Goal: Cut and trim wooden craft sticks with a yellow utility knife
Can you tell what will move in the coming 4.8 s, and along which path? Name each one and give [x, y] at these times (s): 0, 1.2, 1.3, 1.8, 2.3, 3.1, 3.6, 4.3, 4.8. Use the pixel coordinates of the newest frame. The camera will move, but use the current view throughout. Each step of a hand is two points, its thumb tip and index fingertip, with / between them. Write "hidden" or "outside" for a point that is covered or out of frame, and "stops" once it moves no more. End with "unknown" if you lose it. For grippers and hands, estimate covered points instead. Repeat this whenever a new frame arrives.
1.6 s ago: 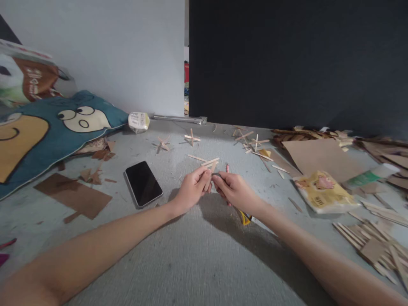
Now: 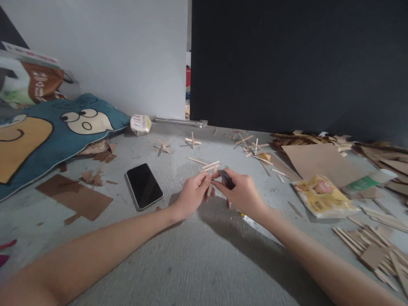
yellow and black utility knife: [231, 186] [228, 185] [226, 186] [225, 185] [233, 209] [242, 201] [242, 204] stops
wooden craft stick: [213, 176] [213, 179] [213, 179] [213, 178] [211, 174] [205, 169] [207, 168] [222, 180] [220, 179]
left hand: [213, 174]/[214, 187] [214, 176]/[210, 191] [214, 176]/[211, 190] [214, 175]/[211, 189] [212, 177]/[207, 191] [205, 167]/[205, 177] [212, 171]/[205, 177] [222, 185]/[215, 188] [223, 183]/[213, 187]
right hand: [214, 182]/[213, 181] [215, 181]/[217, 185] [215, 182]/[216, 185] [215, 183]/[217, 186] [211, 179]/[216, 190] [223, 174]/[228, 177] [223, 175]/[224, 180] [218, 182]/[222, 190] [219, 180]/[221, 188]

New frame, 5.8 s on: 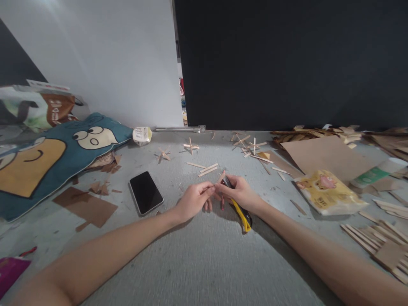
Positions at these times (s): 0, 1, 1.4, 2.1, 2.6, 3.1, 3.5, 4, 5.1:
yellow and black utility knife: [238, 208] [230, 189] [231, 189] [227, 189] [226, 188] [227, 188] [224, 192] [224, 189] [221, 203]
wooden craft stick: [217, 183] [213, 180] [213, 179] [216, 182] [218, 181] [218, 180] [215, 187] [217, 183] [195, 183]
left hand: [219, 186]/[217, 197] [211, 181]/[213, 180] [210, 182]/[213, 177] [211, 184]/[213, 184] [209, 185]/[219, 180] [209, 185]/[219, 179] [216, 192]/[219, 190] [211, 186]/[215, 190] [199, 180]/[197, 177]
right hand: [213, 185]/[221, 192] [221, 193]/[220, 184] [223, 191]/[222, 186] [224, 192]/[215, 187] [226, 191]/[216, 183] [227, 191]/[215, 183] [225, 195]/[215, 192] [226, 192]/[213, 187] [215, 208]/[214, 208]

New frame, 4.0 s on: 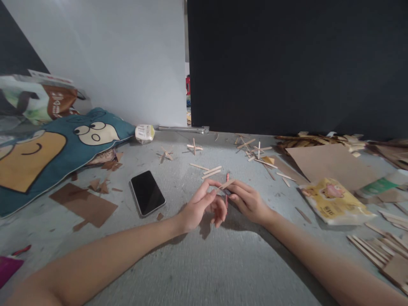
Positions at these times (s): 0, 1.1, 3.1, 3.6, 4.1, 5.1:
yellow and black utility knife: [229, 193] [225, 207] hidden hidden hidden [227, 189]
wooden craft stick: [224, 186] [199, 185] [215, 181] [214, 180] stops
left hand: [217, 189]/[221, 193] [203, 182]/[201, 179] [225, 194]/[219, 189] [226, 193]/[219, 188] [221, 186]/[216, 191] [213, 177]/[211, 190]
right hand: [233, 196]/[218, 190] [219, 211]/[217, 212] unknown

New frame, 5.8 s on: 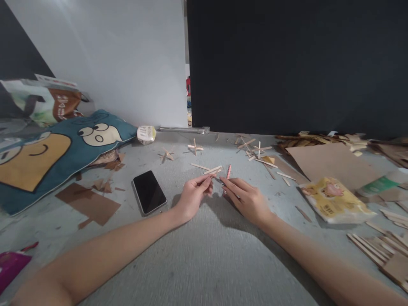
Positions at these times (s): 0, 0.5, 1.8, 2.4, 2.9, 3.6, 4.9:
wooden craft stick: [210, 176] [213, 176] [220, 186] stops
left hand: [214, 179]/[216, 178] [216, 180]/[217, 178] [223, 188]/[222, 199] [223, 188]/[220, 200] [223, 189]/[219, 201] stops

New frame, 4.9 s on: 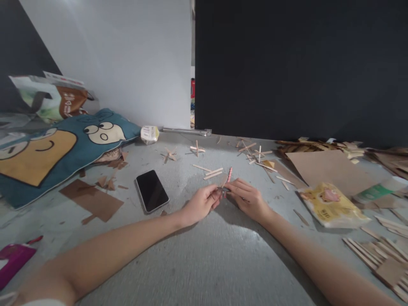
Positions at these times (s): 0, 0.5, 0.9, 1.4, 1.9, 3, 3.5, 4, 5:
yellow and black utility knife: [233, 192] [234, 191] [236, 191] [239, 187] [239, 188] [259, 180] [257, 186] [256, 188] [245, 200]
wooden craft stick: [221, 185] [221, 186] [223, 183] [218, 180] [219, 180] [218, 183] [221, 189] [222, 191] [227, 201]
left hand: [224, 189]/[217, 201] [223, 187]/[219, 199] [222, 188]/[222, 196] [218, 185]/[217, 189] [218, 186]/[219, 187] [213, 182]/[216, 190] [217, 188]/[214, 201] [219, 189]/[215, 202] [225, 198]/[225, 209]
right hand: [230, 192]/[218, 187] [231, 190]/[220, 184] [232, 192]/[222, 185] [233, 190]/[227, 186] [233, 190]/[227, 186] [246, 181]/[236, 186] [247, 190]/[239, 195] [249, 194]/[238, 197] [241, 203]/[251, 211]

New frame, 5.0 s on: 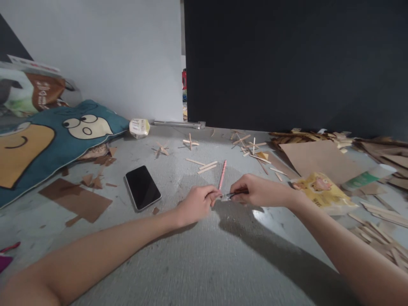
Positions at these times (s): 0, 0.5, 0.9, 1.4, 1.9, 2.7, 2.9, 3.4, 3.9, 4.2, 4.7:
yellow and black utility knife: [238, 194] [231, 189] [229, 189] [231, 185] [235, 180] [232, 183] [232, 181] [232, 213] [232, 219] [233, 220] [234, 227]
wooden craft stick: [221, 196] [214, 188] [213, 189] [212, 187] [210, 179] [205, 171] [203, 169] [205, 171] [215, 177] [216, 178] [217, 184]
left hand: [218, 193]/[218, 204] [215, 185]/[212, 198] [215, 190]/[211, 202] [214, 185]/[212, 198] [213, 178]/[213, 184] [205, 173]/[208, 177] [203, 170]/[204, 177] [209, 178]/[207, 180] [214, 186]/[213, 196] [214, 187]/[212, 197] [212, 192]/[213, 199]
right hand: [235, 197]/[245, 204] [229, 187]/[218, 188] [221, 190]/[219, 193] [219, 187]/[218, 189] [223, 178]/[219, 180] [216, 180]/[217, 185] [216, 180]/[221, 183] [215, 183]/[219, 192] [217, 188]/[213, 199] [216, 188]/[215, 201] [215, 192]/[216, 204]

